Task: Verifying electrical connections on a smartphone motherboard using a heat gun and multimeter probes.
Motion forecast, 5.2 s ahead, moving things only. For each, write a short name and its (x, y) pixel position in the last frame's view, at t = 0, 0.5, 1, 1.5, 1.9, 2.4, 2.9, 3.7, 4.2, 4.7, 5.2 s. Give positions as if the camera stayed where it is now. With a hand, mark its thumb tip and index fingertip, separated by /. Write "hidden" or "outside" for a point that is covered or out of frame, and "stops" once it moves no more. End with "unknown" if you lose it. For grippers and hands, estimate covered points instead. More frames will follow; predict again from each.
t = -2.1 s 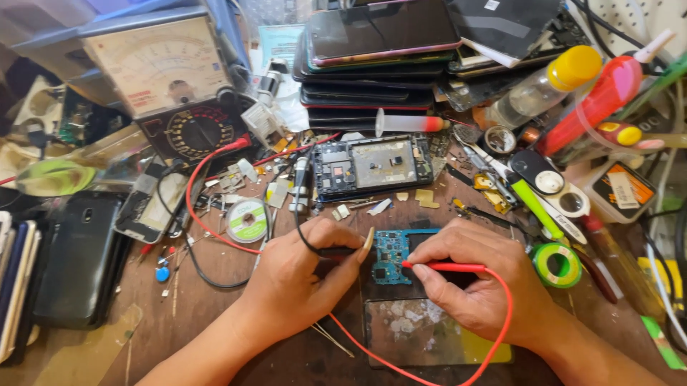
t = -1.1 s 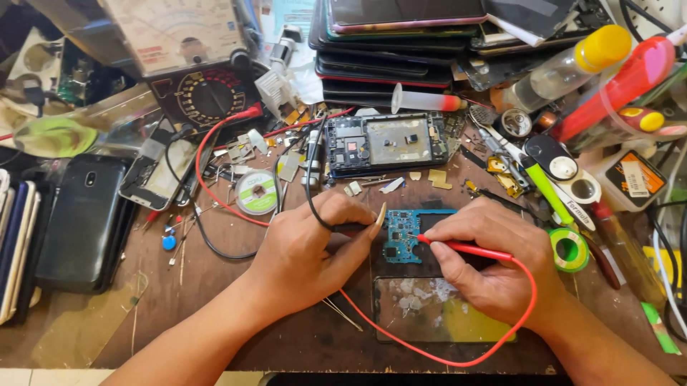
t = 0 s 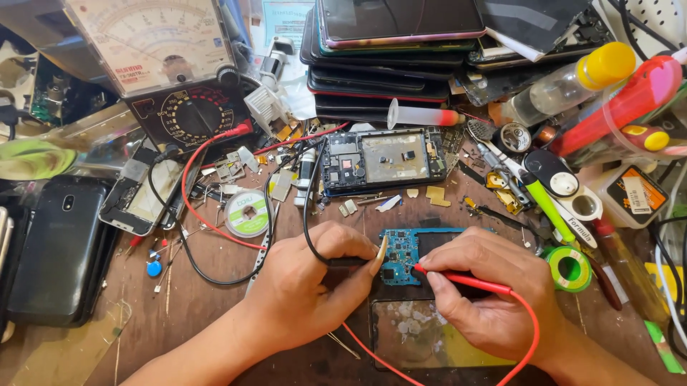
black multimeter probe: (343, 263) (360, 284) (363, 281) (363, 279) (358, 268) (364, 276) (364, 274) (364, 279) (364, 278) (370, 277) (370, 280)
left hand: (376, 261)/(369, 258) (387, 284)/(384, 282) (391, 279)/(385, 277) (390, 277)/(384, 275) (382, 265)/(377, 262) (385, 272)/(381, 273) (386, 273)/(380, 272) (391, 278)/(385, 275) stops

